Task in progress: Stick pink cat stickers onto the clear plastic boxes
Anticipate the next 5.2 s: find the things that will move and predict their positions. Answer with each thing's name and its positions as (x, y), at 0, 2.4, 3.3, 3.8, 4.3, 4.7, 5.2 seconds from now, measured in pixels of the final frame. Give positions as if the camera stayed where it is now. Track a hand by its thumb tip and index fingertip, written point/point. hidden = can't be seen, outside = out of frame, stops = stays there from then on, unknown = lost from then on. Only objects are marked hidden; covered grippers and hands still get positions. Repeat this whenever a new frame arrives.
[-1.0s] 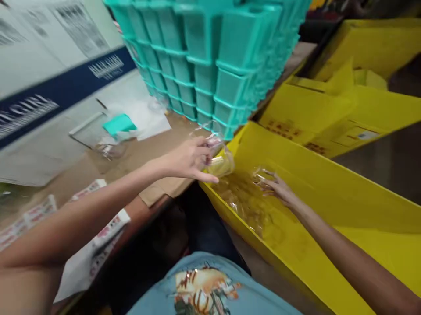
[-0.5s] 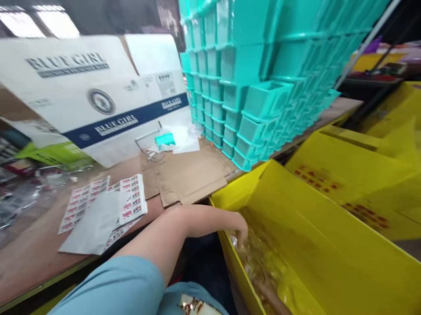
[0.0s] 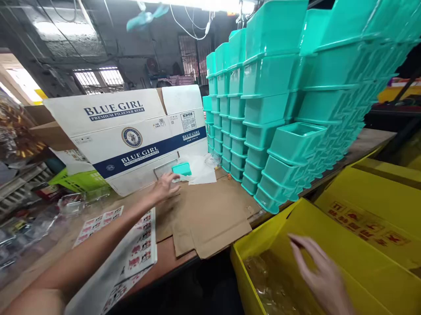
white backing sheet: (105, 276) (93, 269) (86, 278) (148, 186) (182, 179) (169, 186) (169, 186)
teal plastic box: (182, 169) (182, 169) (182, 169) (178, 171) (173, 174) stops
sheet of pink cat stickers: (99, 225) (99, 225) (99, 225) (99, 225) (99, 225) (98, 233) (125, 240)
left hand: (182, 187)/(182, 181) (94, 296)/(104, 278) (61, 275)/(87, 261) (141, 184)/(146, 183) (142, 189)/(141, 179) (84, 265)/(94, 244) (53, 294)/(67, 275)
right hand: (289, 251)/(283, 242) (215, 261)/(212, 248) (103, 292)/(102, 285) (173, 172)/(182, 161) (165, 175)/(172, 163) (92, 253)/(101, 236) (124, 257)/(122, 250)

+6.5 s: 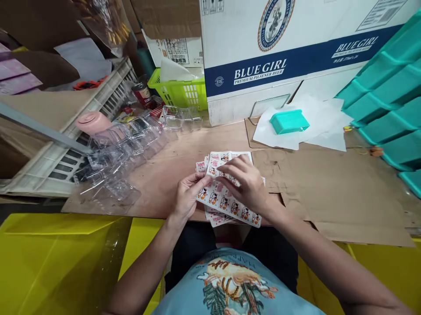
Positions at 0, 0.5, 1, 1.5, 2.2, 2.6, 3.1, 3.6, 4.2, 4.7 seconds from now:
sheet of pink cat stickers: (229, 199) (237, 190) (235, 191) (224, 184) stops
pink cat sticker: (214, 173) (216, 175) (237, 152) (215, 165) (139, 175) (168, 148) (191, 134) (228, 193) (243, 186) (232, 191)
clear plastic box: hidden hidden hidden hidden (112, 194) (160, 183) (171, 192) (203, 196) (215, 189) (224, 193)
clear plastic box: hidden hidden hidden hidden (112, 182) (165, 170) (179, 165) (186, 161) stops
left hand: (211, 179)/(210, 177) (215, 181)/(215, 176) (215, 166)/(222, 163) unknown
right hand: (220, 175)/(218, 170) (219, 169)/(219, 174) (239, 154)/(238, 157) (230, 170)/(224, 168) (150, 195)/(157, 171) (170, 185)/(174, 158) (171, 201)/(195, 148) (239, 199)/(237, 196) (258, 192)/(259, 189) (250, 192)/(251, 192)

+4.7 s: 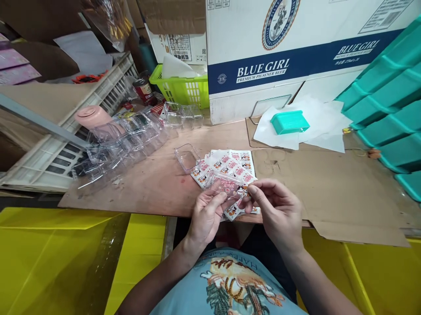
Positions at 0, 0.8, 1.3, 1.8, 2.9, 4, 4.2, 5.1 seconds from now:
pink cat sticker: (233, 188) (229, 187) (227, 186) (228, 187) (244, 201) (231, 187) stops
left hand: (227, 194)/(226, 188) (230, 195)/(231, 187) (231, 196)/(232, 187) (218, 183)/(225, 183) (210, 171)/(222, 172) (215, 174)/(225, 174) stops
right hand: (251, 190)/(252, 189) (243, 190)/(246, 191) (241, 189)/(243, 191) (239, 188)/(242, 192) (255, 213)/(256, 213) (245, 187)/(249, 192) (245, 186)/(248, 192) (245, 192)/(243, 194)

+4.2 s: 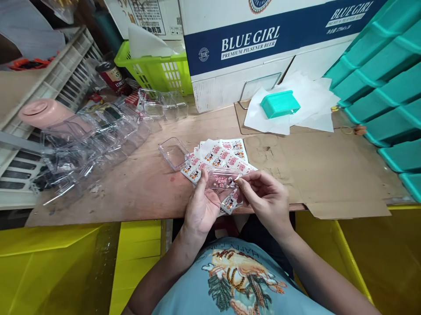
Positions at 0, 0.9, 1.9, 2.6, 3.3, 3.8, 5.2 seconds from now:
pink cat sticker: (225, 182) (225, 182) (235, 201) (226, 182) stops
right hand: (240, 181)/(243, 185) (241, 187)/(239, 189) (245, 215)/(235, 213) (241, 178)/(246, 182) (240, 179)/(245, 183) (238, 178)/(241, 183) (239, 180)/(244, 186)

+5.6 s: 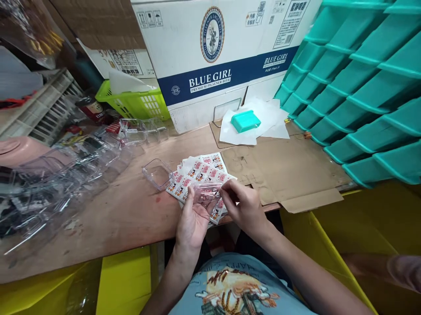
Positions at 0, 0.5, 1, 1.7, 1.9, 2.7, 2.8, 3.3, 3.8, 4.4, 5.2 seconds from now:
pink cat sticker: (210, 192) (222, 199) (225, 200) (227, 212) (238, 221) (223, 198) (223, 199) (226, 205) (222, 200) stops
clear plastic box: (206, 195) (215, 202) stops
left hand: (192, 187)/(199, 183) (202, 190)/(210, 185) (204, 190)/(211, 185) (203, 189)/(213, 182) (200, 188)/(211, 181) (201, 189)/(211, 186) (202, 190)/(211, 185) (203, 190)/(213, 186) (203, 190)/(210, 186) (202, 189)/(211, 186) (204, 190)/(214, 185)
right hand: (223, 192)/(223, 197) (237, 201)/(236, 206) (239, 198)/(239, 203) (242, 229)/(229, 227) (251, 231)/(246, 232) (236, 195)/(240, 198) (236, 197)/(239, 199) (242, 207)/(243, 206) (234, 196)/(237, 198) (234, 196)/(237, 198) (236, 208)/(232, 206)

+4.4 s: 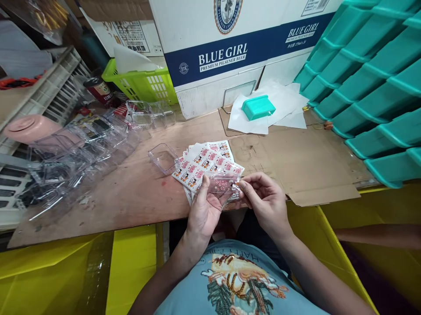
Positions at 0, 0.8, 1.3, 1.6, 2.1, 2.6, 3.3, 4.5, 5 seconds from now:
clear plastic box: (222, 188) (223, 188) (222, 188) (224, 189) (227, 186) (226, 186) (225, 187) (225, 187) (233, 189)
left hand: (207, 175)/(217, 172) (210, 176)/(220, 172) (208, 175)/(218, 170) (211, 175)/(225, 173) (211, 174)/(222, 172) (210, 174)/(221, 172) (210, 174)/(220, 173) (209, 174)/(216, 172) (221, 179)/(233, 176)
right hand: (241, 183)/(244, 186) (242, 196)/(238, 193) (242, 185)/(240, 174) (248, 207)/(237, 195) (248, 182)/(248, 182) (243, 182)/(244, 183) (242, 181)/(241, 183) (240, 190)/(242, 173) (234, 186)/(235, 164)

